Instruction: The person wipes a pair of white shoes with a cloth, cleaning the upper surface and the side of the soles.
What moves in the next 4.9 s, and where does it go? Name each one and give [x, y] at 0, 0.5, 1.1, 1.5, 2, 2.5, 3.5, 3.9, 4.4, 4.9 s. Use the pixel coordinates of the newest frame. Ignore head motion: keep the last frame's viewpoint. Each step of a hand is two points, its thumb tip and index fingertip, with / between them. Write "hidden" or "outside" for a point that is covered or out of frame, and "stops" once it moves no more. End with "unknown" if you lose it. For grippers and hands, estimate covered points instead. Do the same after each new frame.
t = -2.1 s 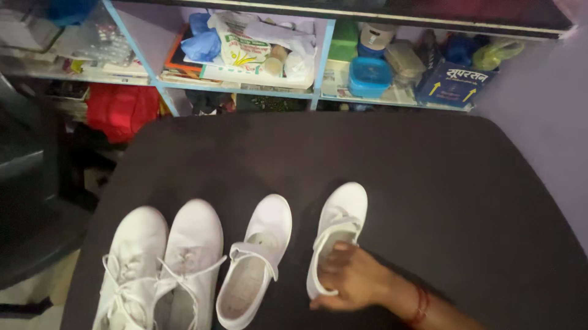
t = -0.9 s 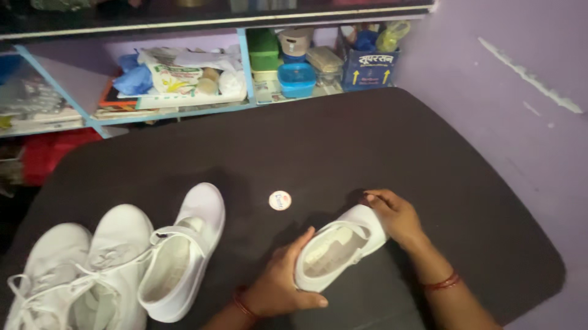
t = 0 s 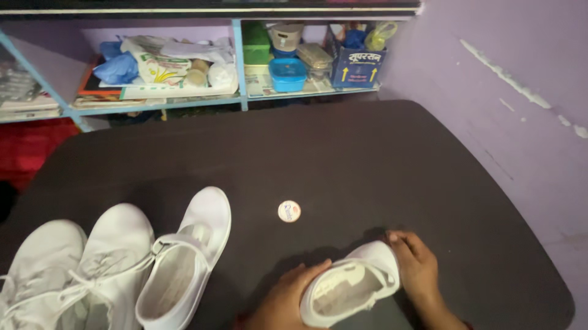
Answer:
white strap shoe: [352, 284] [349, 278] [323, 214] [324, 219] [328, 221] [334, 224] [332, 220] [330, 220] [333, 218] [331, 215]
small dark maroon cloth: [389, 237] [366, 220] [349, 207] [338, 206] [346, 208] [345, 229] [321, 263] [335, 242] [338, 234] hidden
left hand: [327, 329]/[325, 264] [328, 300]/[318, 263] [310, 235]/[276, 210] [312, 249]/[284, 217] [319, 257]/[287, 229] [327, 274]/[299, 239] [327, 280]/[300, 244] [330, 281]/[298, 249] [329, 283]/[304, 249] [327, 276]/[301, 252]
right hand: [394, 236]/[388, 236] [374, 220]/[367, 220] [355, 216]/[356, 205] [341, 219]/[336, 205] [349, 235]/[341, 214] [345, 244]/[339, 232] [338, 275]/[323, 263] [338, 264]/[330, 250] [341, 255]/[332, 243] [337, 275]/[323, 259]

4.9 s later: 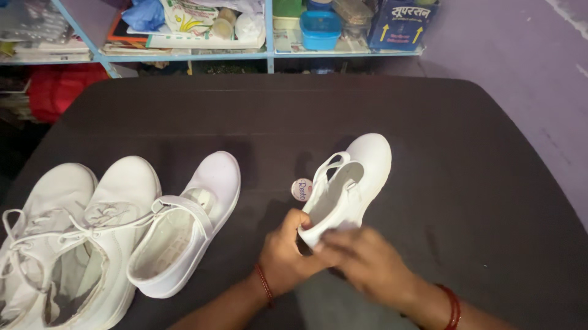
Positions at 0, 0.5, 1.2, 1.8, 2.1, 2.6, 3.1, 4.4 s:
white strap shoe: [347, 190] [350, 192] [343, 190] [353, 199] [347, 210] [347, 218] [348, 200] [355, 211]
small dark maroon cloth: hidden hidden [348, 217] [367, 200] [377, 192] [382, 188] [363, 209] [388, 181]
left hand: [335, 254]/[309, 226] [334, 258]/[312, 229] [330, 253]/[323, 234] [327, 264]/[324, 240] [327, 249]/[323, 239] [315, 240]/[297, 226] [338, 260]/[327, 206] [339, 269]/[344, 221]
right hand: [347, 255]/[332, 236] [349, 240]/[333, 224] [356, 249]/[342, 230] [348, 259]/[333, 245] [375, 210]/[369, 199] [382, 213]/[377, 194] [367, 224]/[366, 199] [386, 219]/[380, 199]

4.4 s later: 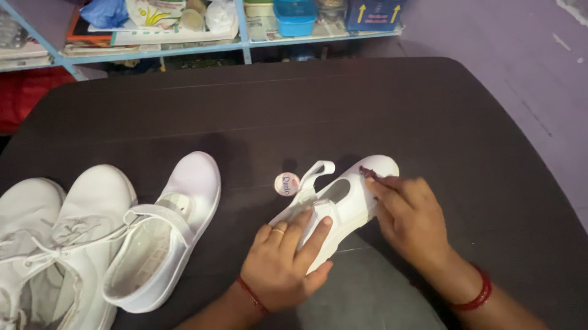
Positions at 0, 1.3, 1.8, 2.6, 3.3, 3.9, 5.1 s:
white strap shoe: [336, 207] [316, 209] [318, 216] [315, 218] [322, 226] [332, 208] [340, 226]
small dark maroon cloth: [368, 174] [369, 190] [346, 220] [359, 192] [375, 172] [367, 172] [336, 206]
left hand: [325, 267]/[325, 219] [310, 251]/[310, 231] [316, 250]/[304, 252] [315, 257]/[310, 251] [278, 232]/[273, 238] [323, 267]/[311, 232] [324, 281]/[324, 225]
right hand: [370, 212]/[361, 192] [361, 217]/[363, 208] [349, 245]/[344, 232] [364, 217]/[358, 203] [377, 199]/[368, 184] [372, 193]/[368, 181] [351, 221]/[347, 210]

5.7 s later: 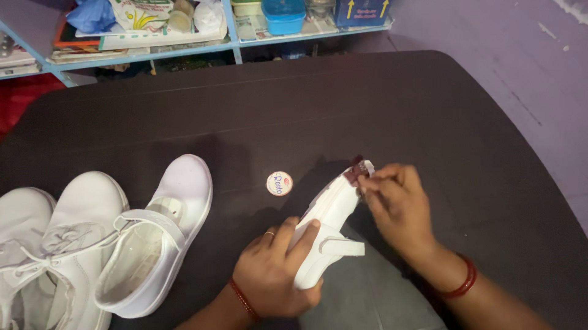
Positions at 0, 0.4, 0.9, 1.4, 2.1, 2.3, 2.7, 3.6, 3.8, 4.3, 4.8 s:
small dark maroon cloth: [356, 171] [365, 180] [331, 200] [326, 199] [359, 171] [328, 190] [321, 207] [365, 156] [341, 189] [363, 171] [339, 186]
left hand: [314, 278]/[313, 223] [310, 276]/[309, 222] [313, 278]/[313, 224] [310, 279]/[313, 227] [310, 271]/[302, 217] [311, 273]/[304, 218] [314, 276]/[308, 220] [303, 271]/[294, 212] [301, 270]/[293, 211] [319, 280]/[307, 220] [299, 239]/[303, 212]
right hand: [359, 198]/[356, 187] [357, 200]/[360, 192] [350, 214]/[341, 204] [351, 220]/[336, 207] [355, 196]/[356, 187] [350, 207]/[343, 198] [351, 218]/[338, 211] [366, 180]/[365, 171] [349, 203]/[349, 196] [368, 192]/[364, 186] [356, 214]/[344, 204]

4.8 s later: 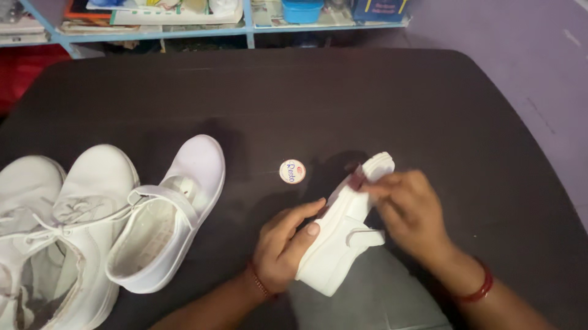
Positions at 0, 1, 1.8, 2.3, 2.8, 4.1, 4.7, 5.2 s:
white strap shoe: [344, 225] [350, 214] [354, 211] [352, 205] [354, 205] [357, 203] [343, 186] [344, 210]
small dark maroon cloth: [357, 180] hidden [304, 269] [310, 281] [318, 270] [376, 208] [385, 214] [402, 210]
left hand: [316, 229]/[320, 202] [320, 244]/[324, 204] [324, 233]/[320, 196] [325, 227]/[329, 201] [321, 224]/[329, 201] [347, 275]/[348, 223] [315, 250]/[328, 202] [325, 264]/[315, 205]
right hand: [372, 208]/[362, 197] [348, 286]/[327, 271] [345, 297]/[322, 285] [354, 292]/[325, 276] [339, 275]/[323, 254] [375, 223]/[372, 214] [367, 219]/[366, 207] [397, 220]/[392, 208]

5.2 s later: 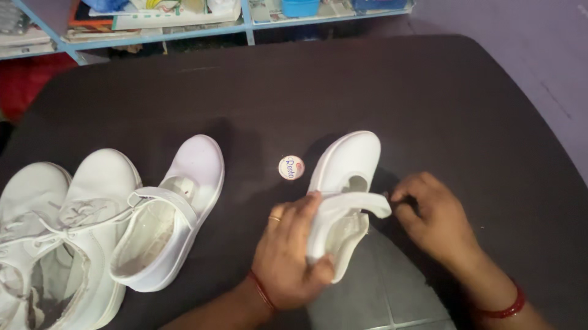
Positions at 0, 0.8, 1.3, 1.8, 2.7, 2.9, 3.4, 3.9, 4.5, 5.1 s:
white strap shoe: [344, 202] [365, 209] [366, 217] [346, 211] [344, 208] [345, 208] [346, 206] [346, 208] stops
left hand: [326, 257]/[314, 198] [351, 279]/[345, 235] [318, 247]/[326, 219] [294, 212]/[302, 195] [338, 245]/[347, 230] [339, 244]/[347, 228] [334, 242]/[345, 228] [333, 241]/[342, 225] [337, 238]/[341, 223] [334, 236]/[339, 220]
right hand: [400, 208]/[394, 196] [360, 244]/[358, 222] [397, 215]/[392, 214] [523, 175]/[503, 182] [375, 231]/[382, 214] [372, 232]/[383, 217] [375, 230]/[399, 203] [368, 244]/[366, 223] [352, 248]/[348, 242] [356, 306]/[361, 302]

